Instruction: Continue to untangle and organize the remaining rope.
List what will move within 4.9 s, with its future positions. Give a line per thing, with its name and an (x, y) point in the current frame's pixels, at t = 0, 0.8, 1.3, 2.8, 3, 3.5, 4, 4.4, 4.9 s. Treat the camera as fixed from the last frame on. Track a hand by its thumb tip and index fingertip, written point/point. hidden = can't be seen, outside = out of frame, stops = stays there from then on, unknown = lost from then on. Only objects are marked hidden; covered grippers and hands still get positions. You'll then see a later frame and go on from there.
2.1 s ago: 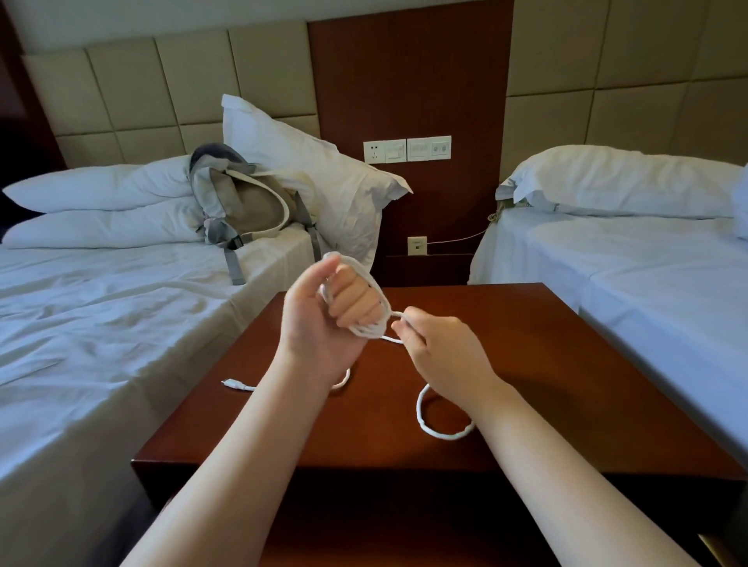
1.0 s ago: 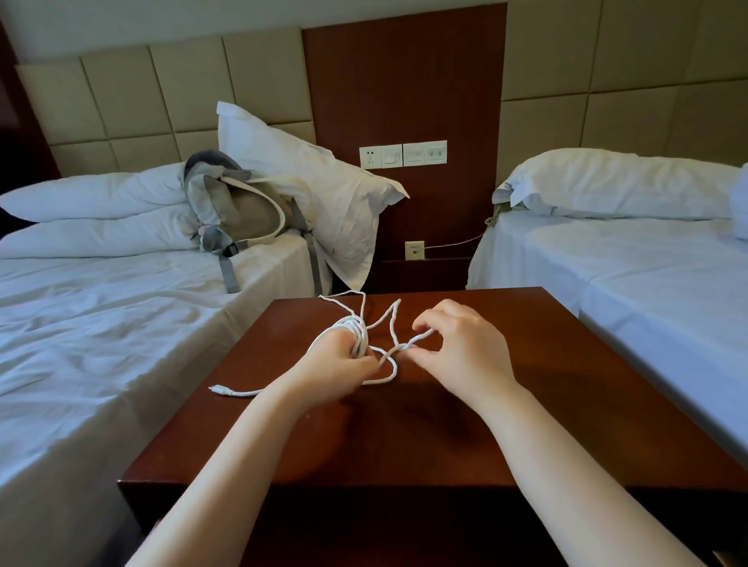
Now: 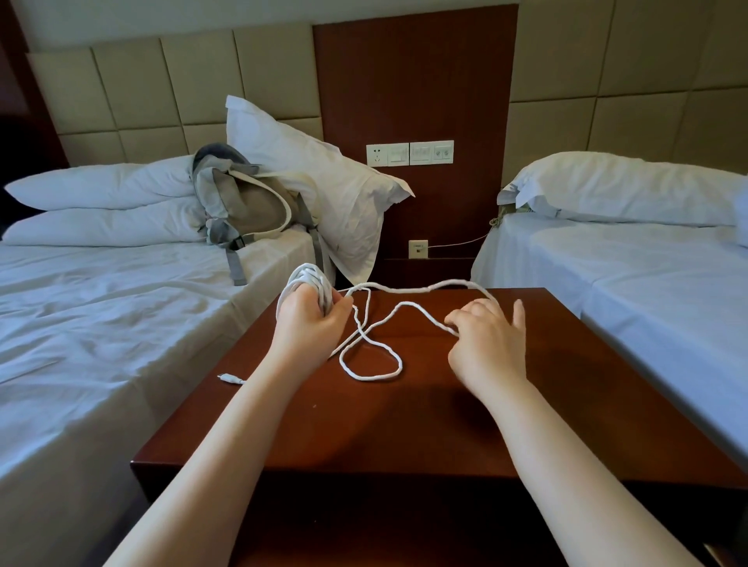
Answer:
long white cord: (333, 304) (396, 344) (369, 304) (337, 305) (332, 312) (389, 339) (370, 320) (304, 314) (343, 314)
left hand: (345, 293)/(325, 319) (396, 379)/(379, 380) (360, 265)/(350, 296) (343, 281)/(336, 291) (341, 295)/(329, 303) (407, 354)/(376, 369) (368, 265)/(366, 307) (293, 274)/(299, 283) (362, 299)/(353, 321)
right hand: (462, 332)/(446, 310) (436, 296)/(434, 279) (390, 334)/(398, 360) (441, 323)/(435, 301) (428, 312)/(426, 296) (429, 304)/(428, 289) (390, 339)/(398, 355) (391, 368)/(385, 373) (419, 321)/(432, 331)

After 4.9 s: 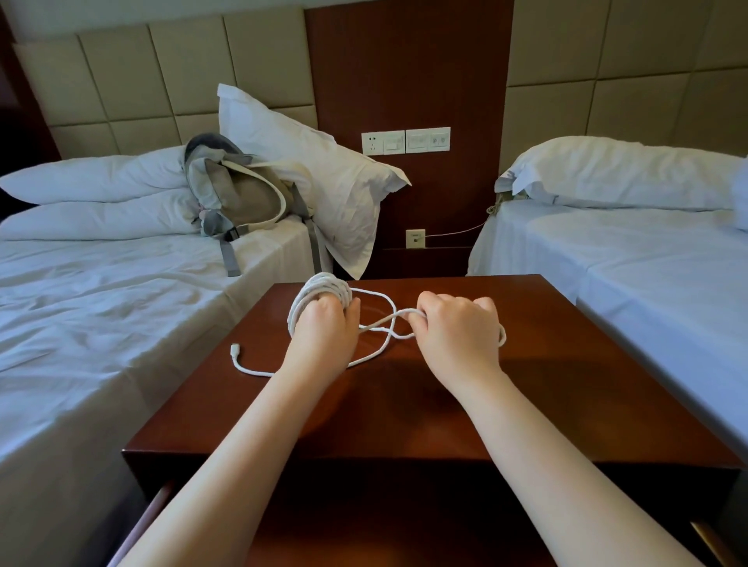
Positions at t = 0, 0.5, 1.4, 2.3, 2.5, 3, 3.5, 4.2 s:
long white cord: (333, 302) (375, 332) (300, 290) (305, 280) (321, 297) (364, 317) (289, 279) (327, 289)
left hand: (352, 287)/(343, 309) (388, 361)/(365, 374) (261, 248)/(271, 269) (338, 280)/(325, 306) (358, 294)/(338, 336) (404, 318)/(366, 350) (271, 235)/(278, 249) (356, 278)/(343, 336)
right hand: (411, 308)/(423, 318) (406, 294)/(417, 303) (398, 335)/(361, 316) (388, 320)/(373, 329) (388, 301)/(382, 305) (396, 276)/(391, 265) (366, 355)/(354, 361) (398, 272)/(404, 280)

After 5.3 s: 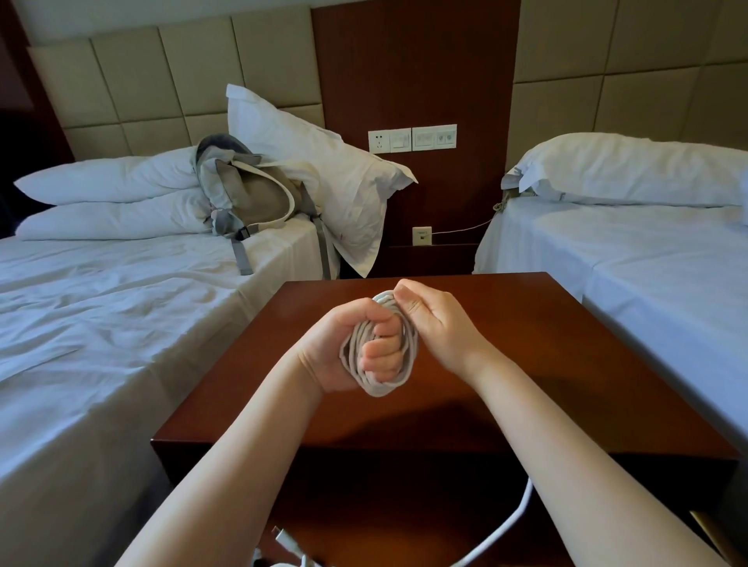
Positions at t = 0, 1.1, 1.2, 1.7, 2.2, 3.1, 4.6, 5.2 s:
long white cord: (380, 344) (405, 250) (402, 248) (439, 220) (519, 187) (433, 271) (369, 289) (395, 264)
left hand: (408, 316)/(394, 334) (516, 452)/(494, 429) (522, 452)/(492, 424) (499, 430)/(495, 428) (436, 212)/(429, 214) (398, 263)/(391, 258) (339, 260)/(354, 286) (364, 228)/(396, 240)
right hand: (393, 286)/(389, 318) (443, 198)/(428, 234) (441, 190)/(430, 234) (484, 128)/(483, 190) (602, 88)/(573, 152) (465, 236)/(456, 262) (384, 320)/(395, 350) (425, 273)/(435, 307)

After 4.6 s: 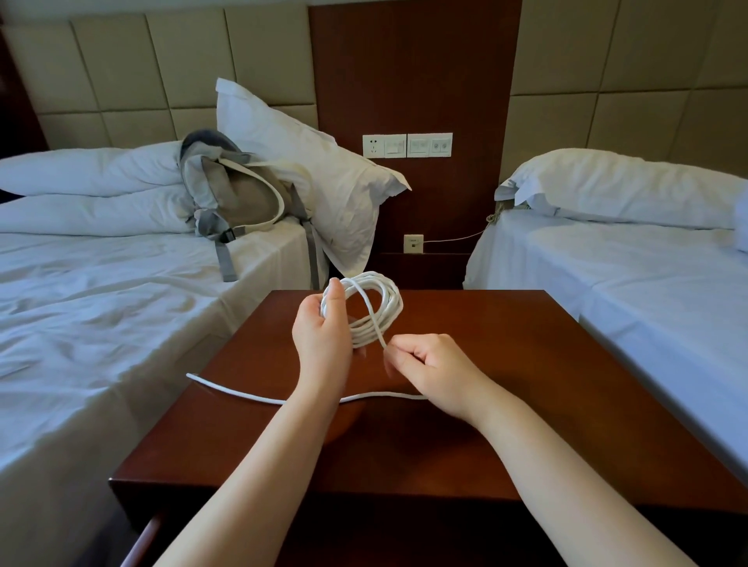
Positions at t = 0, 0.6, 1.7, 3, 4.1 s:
long white cord: (366, 310) (397, 286) (369, 329) (423, 374) (349, 306)
left hand: (334, 276)/(348, 305) (364, 245)/(400, 260) (342, 290)/(340, 325) (419, 323)/(418, 353) (310, 283)/(335, 304)
right hand: (381, 345)/(392, 378) (429, 297)/(438, 333) (395, 333)/(403, 369) (433, 302)/(443, 334) (360, 371)/(363, 399)

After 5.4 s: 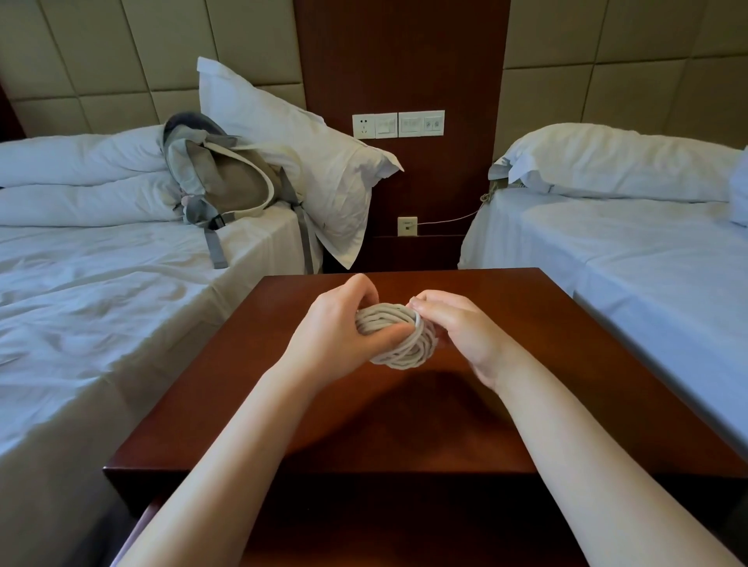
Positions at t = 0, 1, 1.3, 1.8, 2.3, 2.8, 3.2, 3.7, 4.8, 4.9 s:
long white cord: (396, 334) (386, 344) (391, 349) (378, 335) (374, 329) (378, 325) (378, 324) (377, 329) (370, 333) (374, 339)
left hand: (412, 328)/(376, 309) (408, 364)/(385, 320) (396, 325)/(379, 310) (373, 300)/(368, 317) (367, 300)/(370, 294) (367, 293)/(373, 294) (369, 289)/(374, 300) (368, 295)/(376, 293) (363, 304)/(367, 315) (375, 291)/(377, 313)
right hand: (407, 298)/(404, 329) (398, 320)/(395, 322) (409, 328)/(401, 329) (396, 330)/(391, 330) (398, 319)/(399, 321) (397, 303)/(394, 306) (385, 321)/(392, 316) (387, 318)/(392, 312) (394, 316)/(378, 301) (390, 321)/(375, 306)

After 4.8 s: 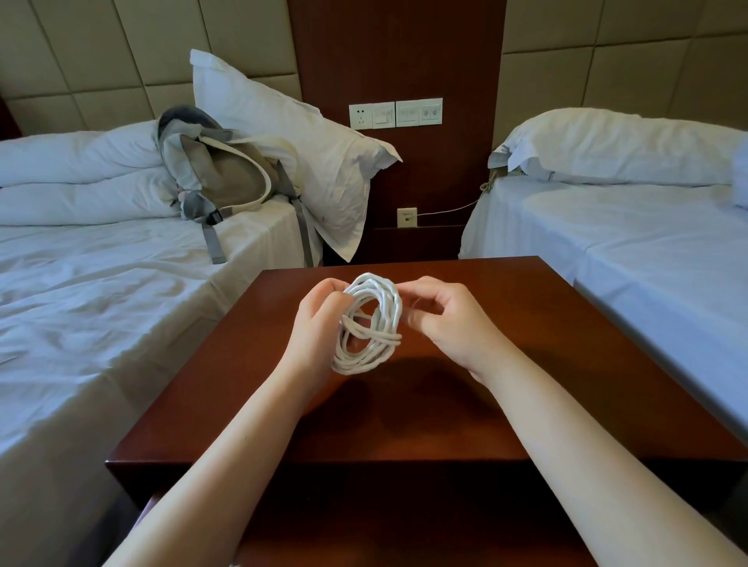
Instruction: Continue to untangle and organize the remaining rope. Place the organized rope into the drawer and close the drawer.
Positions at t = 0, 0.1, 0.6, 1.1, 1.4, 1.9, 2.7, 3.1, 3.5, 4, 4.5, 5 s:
long white cord: (367, 324) (371, 330) (367, 330) (347, 313) (354, 320) (351, 331) (251, 480) outside outside outside hidden hidden
wooden drawer with ring pull: (409, 535) (409, 535) (409, 535) (409, 535) (409, 535) (409, 535) (409, 535) (409, 535) (409, 535) (409, 535) (409, 535) (416, 483)
left hand: (359, 295)/(364, 306) (370, 281)/(374, 304) (362, 284)/(377, 308) (335, 272)/(354, 292) (343, 274)/(358, 299) (334, 283)/(342, 307) (255, 337)/(278, 356) (329, 469)/(334, 489) outside outside outside outside
right hand: (390, 306)/(374, 291) (387, 312)/(372, 297) (384, 319)/(381, 321) (392, 329)/(395, 330) (380, 327)/(373, 330) (378, 340)/(360, 325) (303, 388)/(315, 376) (354, 542)/(365, 464) outside outside outside outside

